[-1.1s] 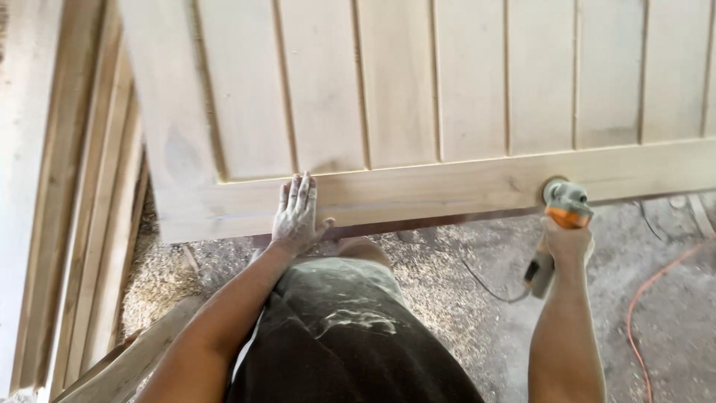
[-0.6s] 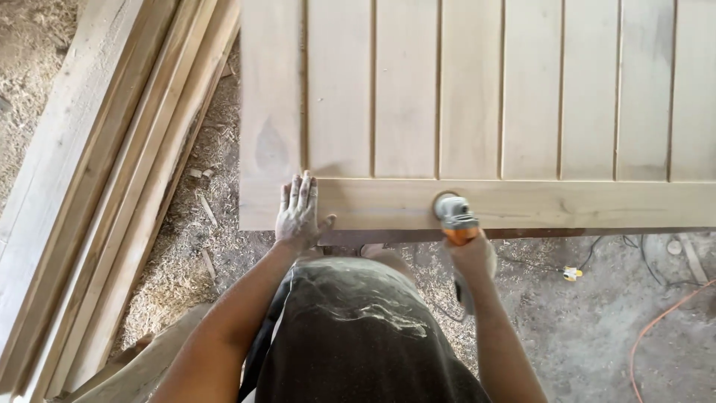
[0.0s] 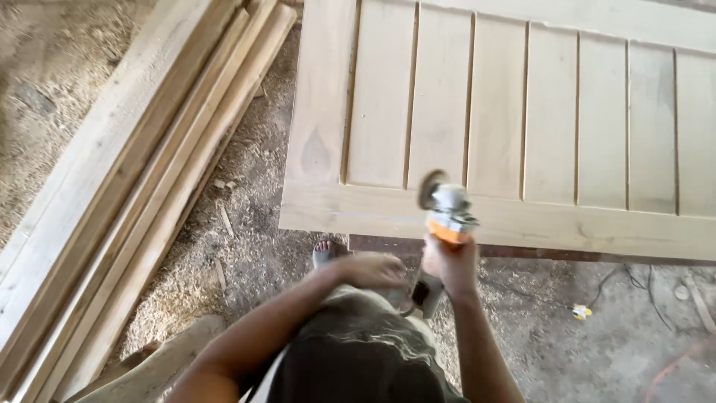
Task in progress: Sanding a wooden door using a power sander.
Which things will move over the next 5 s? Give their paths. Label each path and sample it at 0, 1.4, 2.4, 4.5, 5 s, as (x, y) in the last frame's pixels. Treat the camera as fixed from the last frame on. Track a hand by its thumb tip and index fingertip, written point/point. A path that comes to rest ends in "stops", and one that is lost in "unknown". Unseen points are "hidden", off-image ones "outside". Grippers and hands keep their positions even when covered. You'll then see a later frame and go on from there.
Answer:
orange and black angle grinder sander: (444, 233) (666, 364) (615, 273) (378, 36) (378, 36)
left hand: (407, 288)/(403, 273) (615, 388)/(610, 365) (593, 310)/(576, 291) unknown
right hand: (433, 238)/(437, 229) (684, 368)/(680, 341) (623, 266)/(597, 256) (381, 11)/(372, 26) (380, 11)/(371, 26)

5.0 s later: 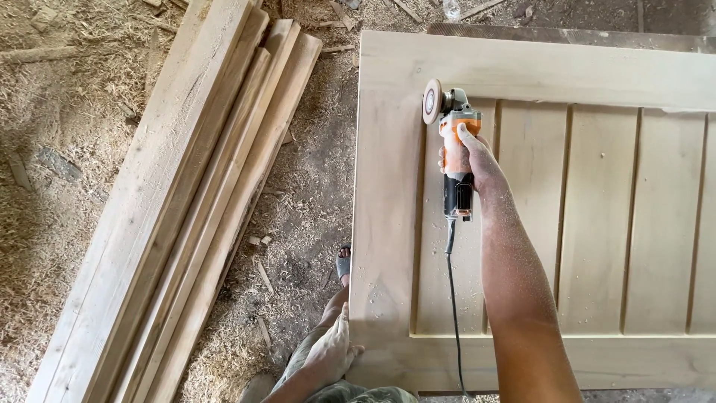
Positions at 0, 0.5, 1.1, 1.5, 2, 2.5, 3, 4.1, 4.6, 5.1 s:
orange and black angle grinder sander: (456, 149) (456, 149) (454, 170) (453, 202) (450, 253) (448, 303) (449, 337) outside outside hidden
right hand: (462, 123)/(445, 131) (461, 123)/(445, 132) (459, 147)/(443, 155) (455, 182)/(440, 188) (451, 235)/(437, 239) (450, 283)/(436, 285) (451, 317)/(438, 320) outside/(526, 386) outside outside

